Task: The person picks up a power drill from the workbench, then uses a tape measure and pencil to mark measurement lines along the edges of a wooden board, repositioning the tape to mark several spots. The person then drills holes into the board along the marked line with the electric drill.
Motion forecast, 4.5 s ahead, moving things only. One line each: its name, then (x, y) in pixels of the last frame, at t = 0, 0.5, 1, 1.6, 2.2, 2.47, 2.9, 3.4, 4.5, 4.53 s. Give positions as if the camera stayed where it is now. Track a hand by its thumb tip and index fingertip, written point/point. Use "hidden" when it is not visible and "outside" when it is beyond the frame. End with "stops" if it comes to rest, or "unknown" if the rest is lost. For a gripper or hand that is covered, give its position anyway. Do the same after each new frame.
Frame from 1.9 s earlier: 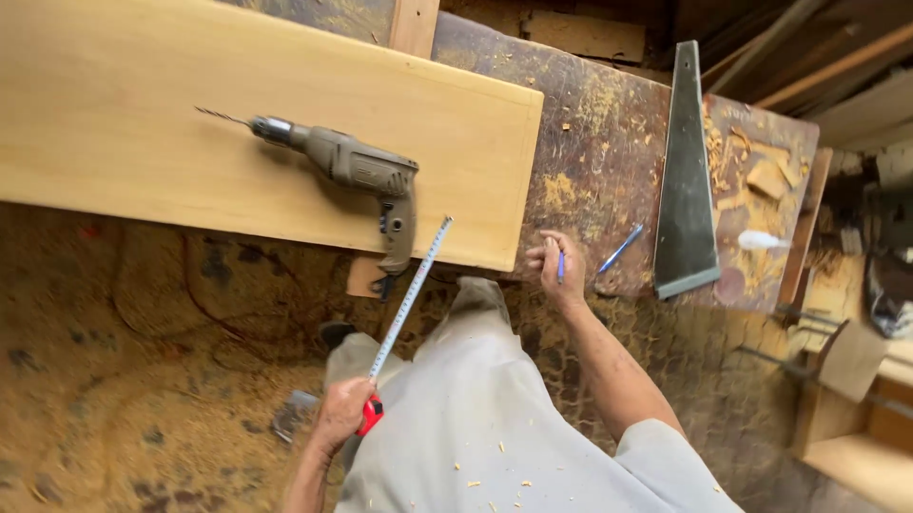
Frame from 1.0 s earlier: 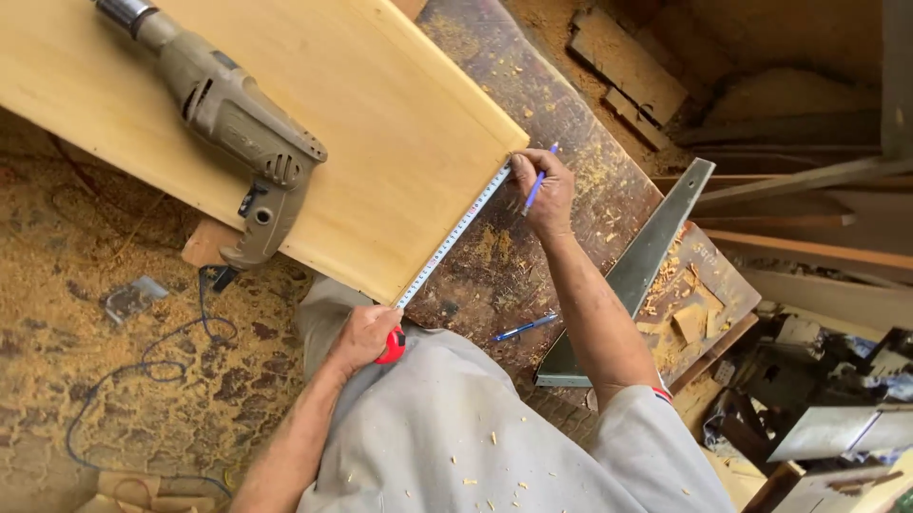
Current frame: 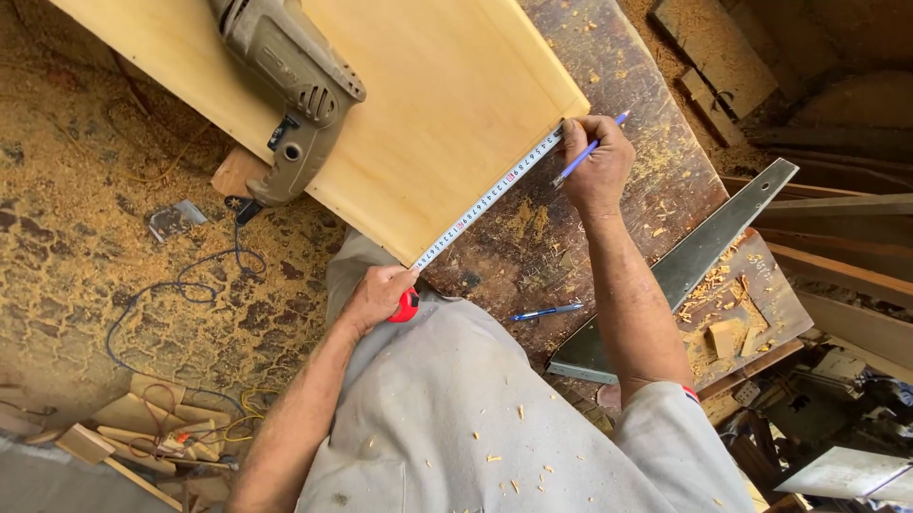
red tape measure: (405, 305) (402, 300) (402, 299) (380, 312) outside outside outside outside outside outside
blue pencil: (589, 148) (588, 148) (587, 149) (631, 173) (171, 89) (102, 56) outside outside outside outside
left hand: (414, 274)/(413, 288) (413, 270)/(409, 285) (413, 268)/(409, 285) (389, 277)/(388, 288) outside outside outside outside outside outside
right hand: (570, 121)/(570, 129) (569, 118)/(571, 126) (567, 118)/(569, 126) (623, 135)/(616, 140) (127, 58)/(138, 44) (65, 39)/(81, 13) outside outside outside outside

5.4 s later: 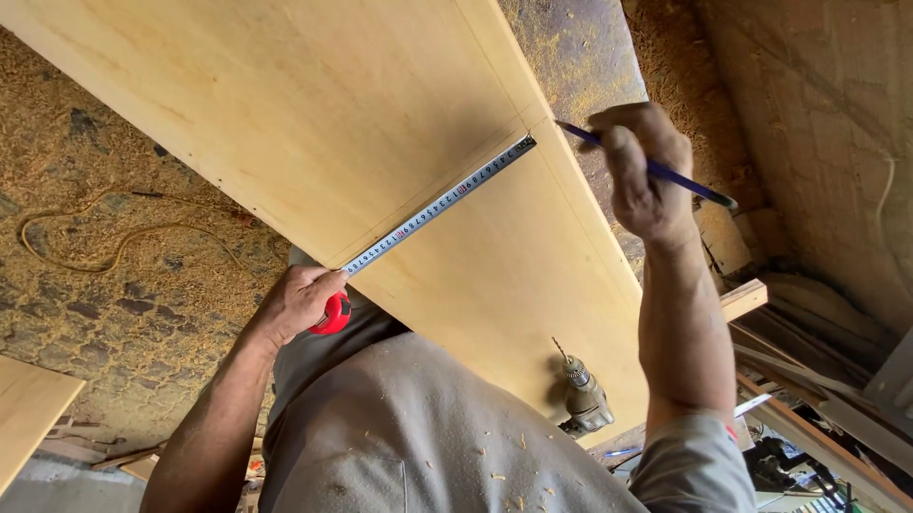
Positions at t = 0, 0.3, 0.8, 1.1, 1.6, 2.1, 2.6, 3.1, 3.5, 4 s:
blue pencil: (648, 165) (577, 146) (576, 130) (572, 131) (576, 132) (598, 134) (479, 207) (481, 205) (392, 263) (393, 260)
right hand: (626, 118)/(604, 109) (522, 142)/(529, 140) (527, 135)/(532, 131) (523, 135)/(529, 129) (525, 137)/(530, 131) (542, 122)/(541, 127) (437, 216)/(436, 210) (434, 215)/(432, 209) (362, 275)/(353, 267) (357, 269)/(349, 260)

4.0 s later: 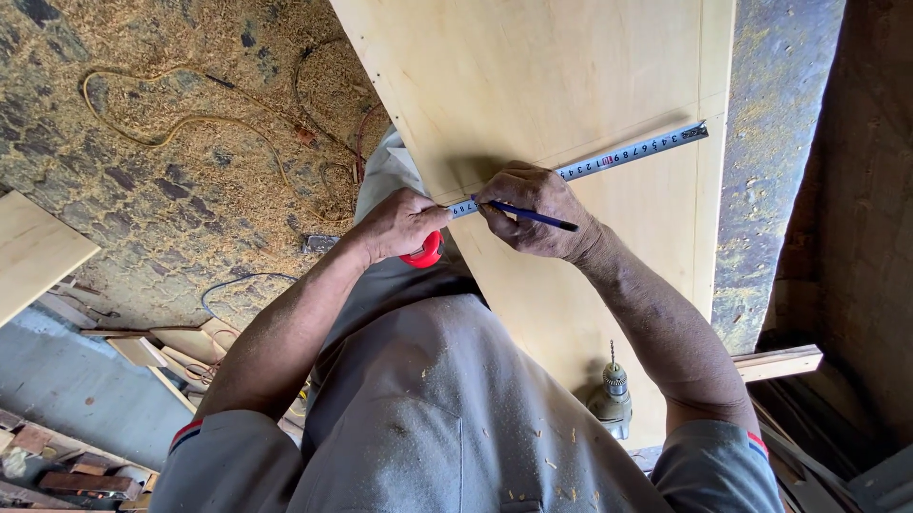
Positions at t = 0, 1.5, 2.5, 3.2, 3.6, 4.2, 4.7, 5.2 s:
red tape measure: (424, 248) outside hidden hidden hidden hidden hidden hidden
blue pencil: (526, 214) outside hidden hidden hidden hidden hidden hidden
left hand: (448, 215)/(438, 233) outside unknown
right hand: (484, 211)/(483, 200) outside unknown

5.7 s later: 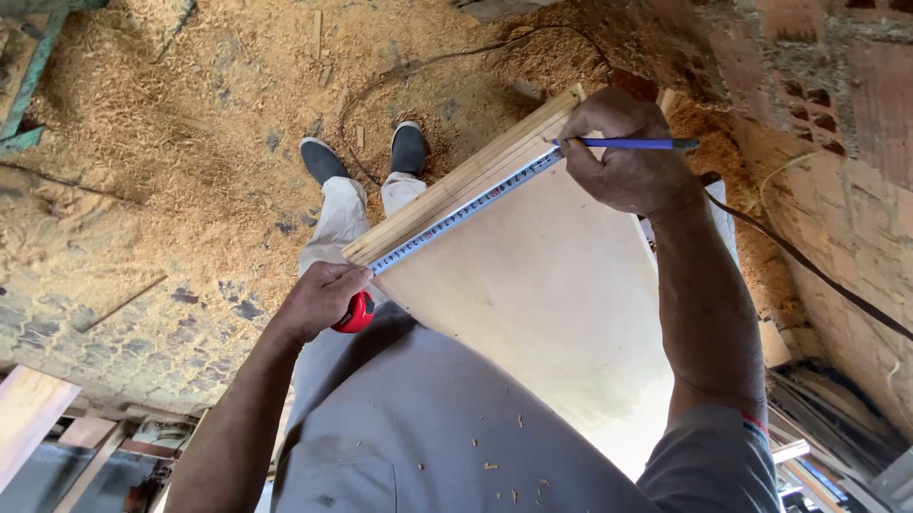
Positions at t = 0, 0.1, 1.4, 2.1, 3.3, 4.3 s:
red tape measure: (355, 311) (355, 311) (358, 310) (356, 313) (357, 310) (267, 378)
blue pencil: (623, 143) (624, 142) (521, 208) (425, 265) (436, 257) (372, 489)
left hand: (366, 272)/(372, 290) (366, 272)/(372, 291) (368, 272)/(378, 283) (365, 275)/(374, 290) (366, 275)/(372, 291) (304, 384)/(284, 371)
right hand: (565, 140)/(572, 141) (567, 138)/(574, 139) (466, 211)/(466, 205) (386, 264)/(380, 258) (389, 271)/(382, 266) (357, 465)/(366, 457)

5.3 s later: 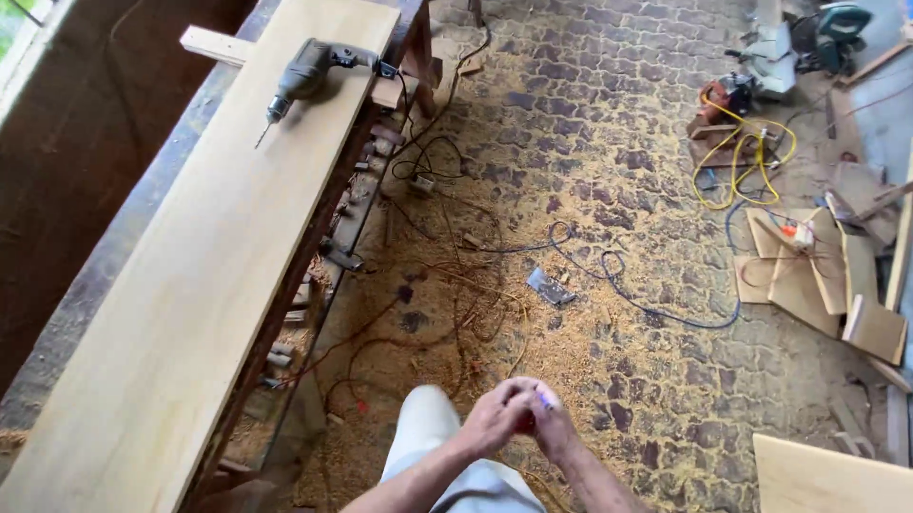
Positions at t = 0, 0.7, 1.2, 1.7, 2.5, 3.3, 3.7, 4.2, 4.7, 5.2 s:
red tape measure: (525, 419) (602, 258) (582, 63) outside outside stops
blue pencil: (542, 399) (619, 252) (590, 55) outside outside stops
olive-grey electric drill: (304, 71) (304, 71) (304, 71) (305, 66) (301, 63) outside outside outside outside outside
left hand: (525, 392)/(527, 392) (516, 130)/(501, 137) (434, 52)/(429, 64) (306, 54)/(310, 102) (306, 58)/(306, 93) outside outside outside outside outside
right hand: (524, 388)/(510, 389) (597, 232)/(599, 239) (575, 38)/(574, 41) outside outside outside outside stops

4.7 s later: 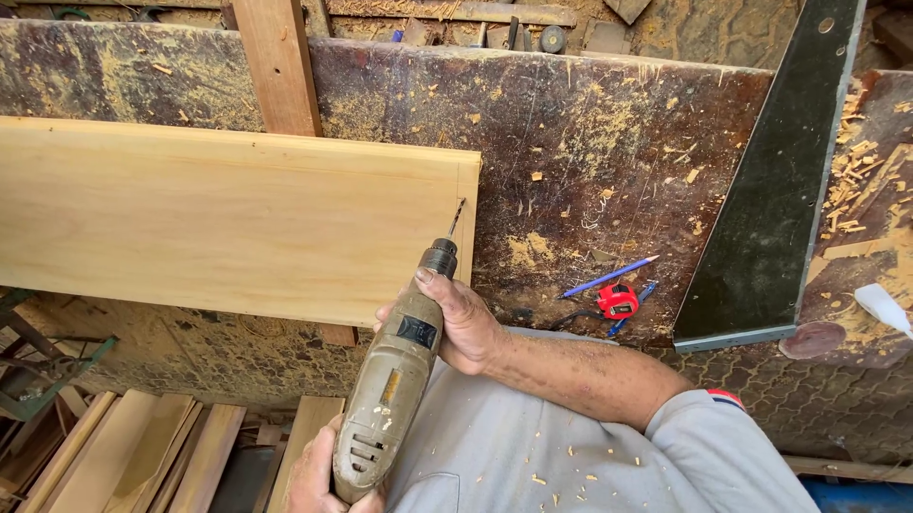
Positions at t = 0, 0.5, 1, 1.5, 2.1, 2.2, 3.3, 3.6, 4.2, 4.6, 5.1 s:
olive-grey electric drill: (389, 385) (390, 384) (422, 380) (435, 365) (431, 366) (431, 366) (431, 356) (439, 329) (439, 323) (434, 341) (357, 460)
left hand: (370, 481)/(343, 416) (371, 488)/(350, 413) (424, 458)/(358, 412) (337, 457)/(341, 437) (368, 452)/(359, 436) (369, 451)/(362, 435) (364, 443)/(364, 419) (368, 422)/(363, 403) (403, 428)/(379, 365) (393, 447)/(363, 380) (306, 500)/(294, 479)
right hand: (426, 273)/(405, 295) (431, 271)/(408, 292) (425, 497)/(388, 372) (485, 419)/(424, 334) (463, 421)/(422, 343) (449, 397)/(420, 343) (458, 395)/(414, 316) (448, 388)/(418, 307) (440, 438)/(429, 303) (441, 473)/(433, 335) outside/(377, 500)

